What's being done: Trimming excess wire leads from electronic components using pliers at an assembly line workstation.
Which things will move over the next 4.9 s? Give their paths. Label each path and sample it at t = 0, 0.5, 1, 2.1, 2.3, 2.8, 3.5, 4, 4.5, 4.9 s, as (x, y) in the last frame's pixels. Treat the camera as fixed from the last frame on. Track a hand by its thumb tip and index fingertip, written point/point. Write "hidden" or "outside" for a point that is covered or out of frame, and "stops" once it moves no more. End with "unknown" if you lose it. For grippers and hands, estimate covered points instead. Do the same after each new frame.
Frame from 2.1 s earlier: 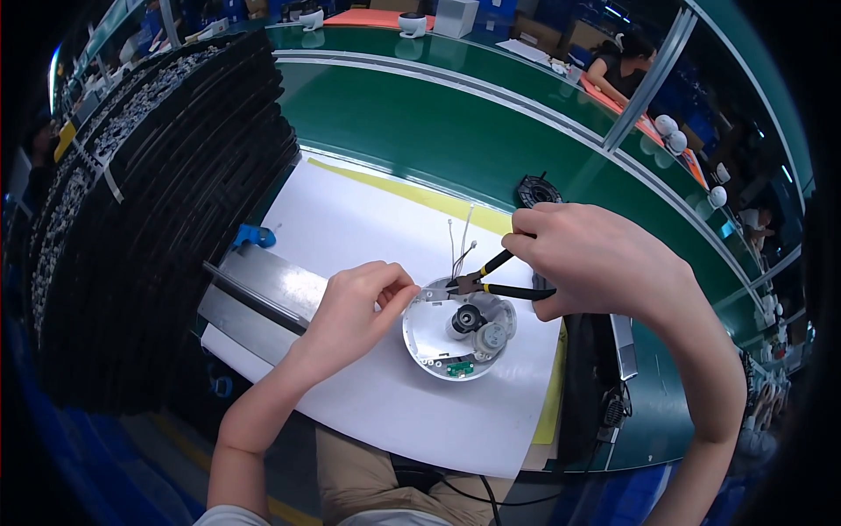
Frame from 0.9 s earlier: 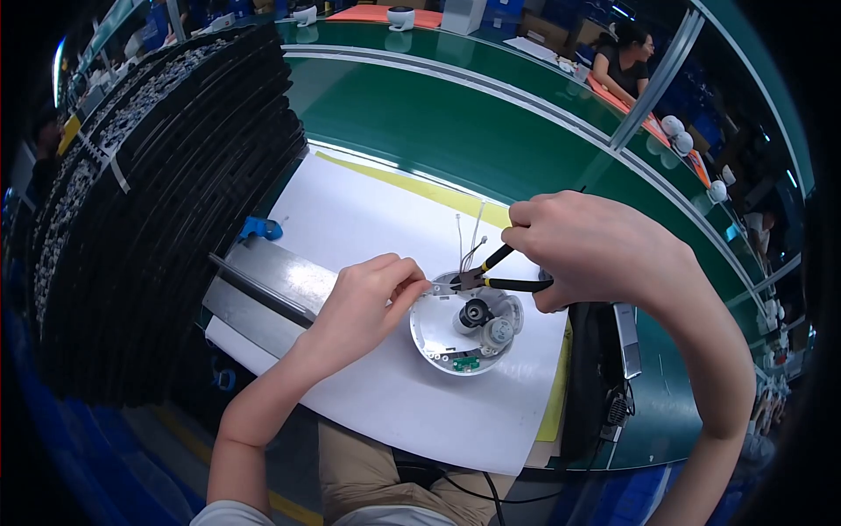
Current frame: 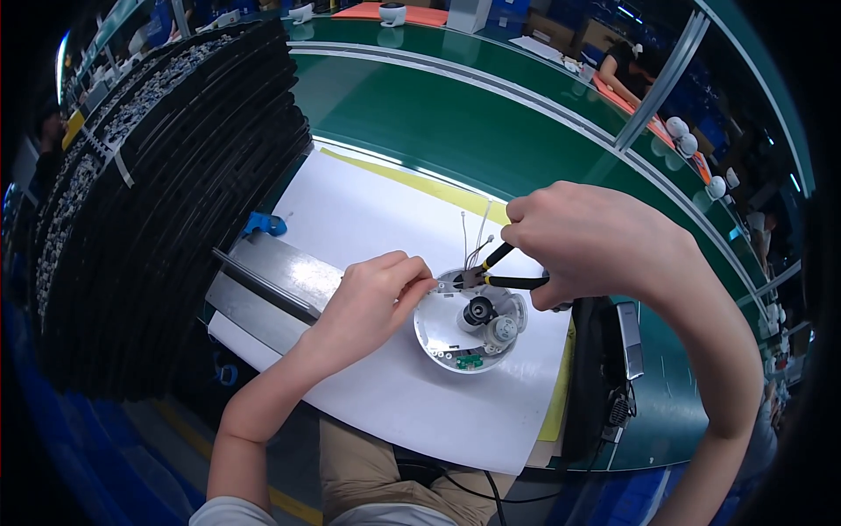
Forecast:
black and yellow cutting pliers: (490, 272) (490, 272) (489, 271) (486, 270) (484, 270) (574, 267) (528, 389) (517, 377) (514, 368) (512, 369)
white round camera housing with wires: hidden (469, 321) (468, 322) hidden hidden (462, 321) (537, 191) (583, 188) stops
right hand: (553, 290)/(552, 255) (552, 292)/(551, 257) (551, 292)/(548, 256) (546, 287)/(541, 255) (548, 282)/(540, 253) (600, 334)/(607, 262) (514, 428)/(538, 379) (506, 418)/(534, 374) (504, 411)/(534, 373) (504, 411)/(534, 373)

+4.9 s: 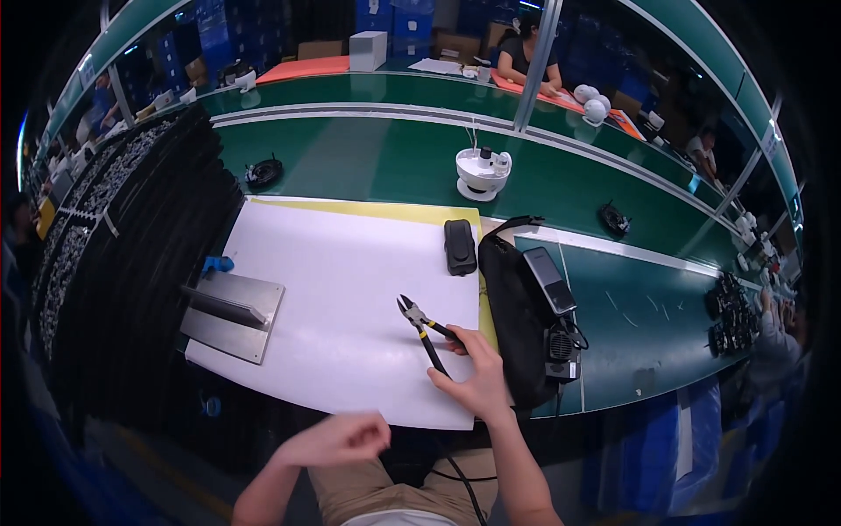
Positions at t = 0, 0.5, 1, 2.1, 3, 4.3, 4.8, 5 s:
black and yellow cutting pliers: (428, 330) (417, 335) (391, 242) (362, 236) (385, 242) (383, 254) stops
left hand: (378, 445)/(380, 441) (384, 421)/(382, 408) (368, 274)/(383, 281) (348, 233)/(373, 234) (385, 244)/(381, 245) (392, 250)/(394, 267) stops
right hand: (435, 371)/(452, 330) (429, 373)/(446, 331) (395, 286)/(416, 258) (369, 269)/(386, 246) (354, 288)/(368, 280) (372, 277)/(365, 297) stops

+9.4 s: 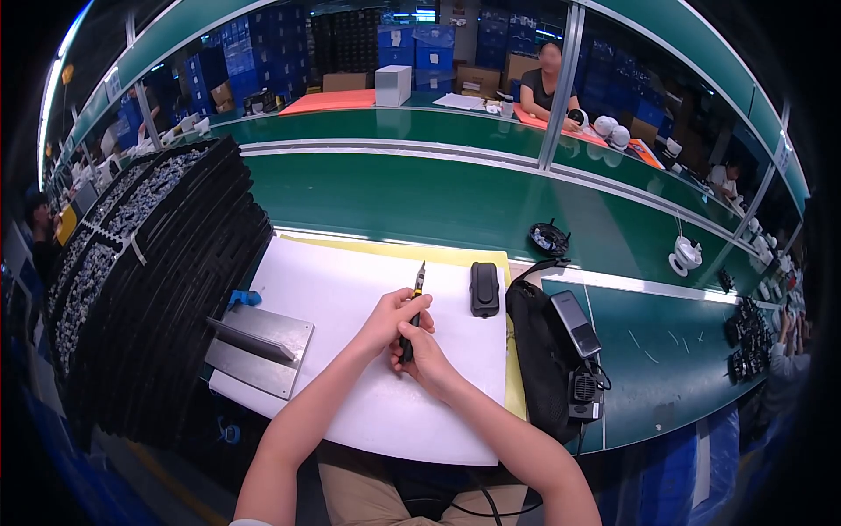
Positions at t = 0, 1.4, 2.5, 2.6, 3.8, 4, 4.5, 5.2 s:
black and yellow cutting pliers: (417, 297) (429, 295) (356, 276) (353, 275) (358, 278) (368, 276) (393, 255) (396, 259)
left hand: (428, 298)/(425, 309) (440, 296)/(440, 303) (333, 258)/(357, 273) (330, 258)/(354, 273) (377, 269)/(363, 281) (386, 267)/(375, 282) (403, 276)/(395, 281) (396, 271)/(406, 278)
right hand: (402, 321)/(395, 341) (410, 323)/(406, 327) (402, 246)/(397, 239) (392, 244)/(391, 241) (381, 285)/(376, 302) (401, 272)/(374, 304) (419, 266)/(380, 287) (420, 267)/(383, 297)

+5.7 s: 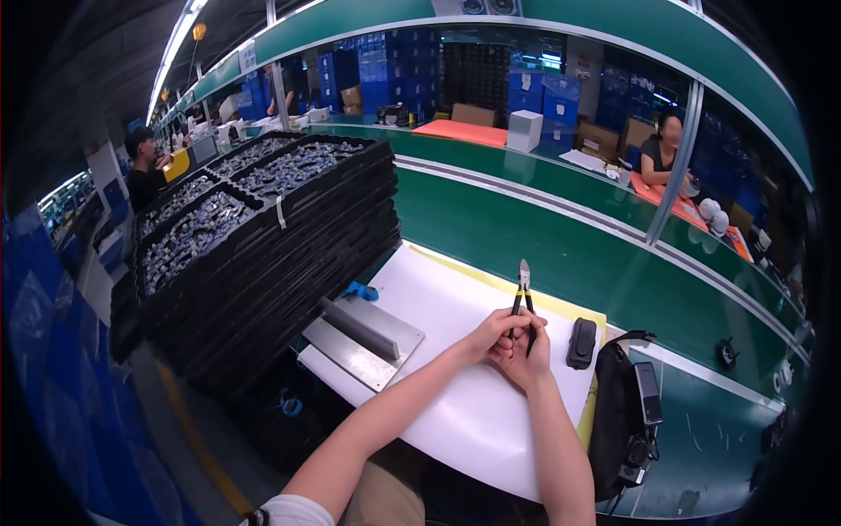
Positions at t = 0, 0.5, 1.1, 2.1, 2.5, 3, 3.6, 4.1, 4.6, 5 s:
black and yellow cutting pliers: (523, 297) (524, 299) (523, 294) (514, 297) (512, 301) (502, 301) (509, 294) stops
left hand: (526, 316)/(543, 321) (522, 317)/(544, 325) (492, 298)/(522, 306) (509, 306)/(530, 311) (511, 313)/(536, 322) (502, 301)/(530, 315) (501, 303)/(523, 313) (497, 302)/(518, 314) (489, 293)/(512, 313) (498, 298)/(515, 318)
right hand: (533, 314)/(512, 325) (537, 316)/(509, 330) (535, 310)/(492, 322) (534, 312)/(493, 329) (527, 310)/(505, 329) (522, 310)/(490, 322) (519, 307)/(494, 324) (522, 305)/(498, 331) (530, 306)/(492, 321) (528, 307)/(499, 324)

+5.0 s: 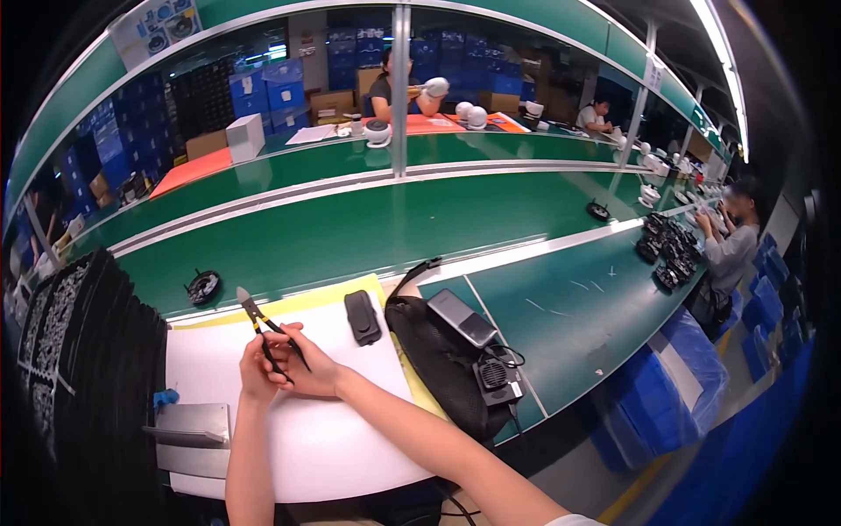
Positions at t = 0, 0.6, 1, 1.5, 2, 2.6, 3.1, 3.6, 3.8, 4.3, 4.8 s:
black and yellow cutting pliers: (264, 327) (271, 317) (264, 323) (261, 329) (264, 323) (287, 311) (287, 312) (285, 309) (287, 303) (309, 293) (276, 310)
left hand: (255, 334)/(283, 340) (268, 332)/(306, 347) (254, 331)/(297, 338) (255, 326)/(307, 335) (250, 370)/(270, 361) outside outside outside (299, 503)/(287, 502) (286, 319)/(284, 307) (270, 317)/(290, 308)
right hand: (283, 324)/(268, 357) (292, 318)/(276, 354) (289, 320)/(263, 359) (284, 324)/(276, 366) (288, 321)/(277, 361) (299, 314)/(280, 342) (300, 314)/(278, 343) (299, 313)/(277, 343) (300, 311)/(276, 340) (319, 299)/(289, 314) (282, 337)/(291, 322)

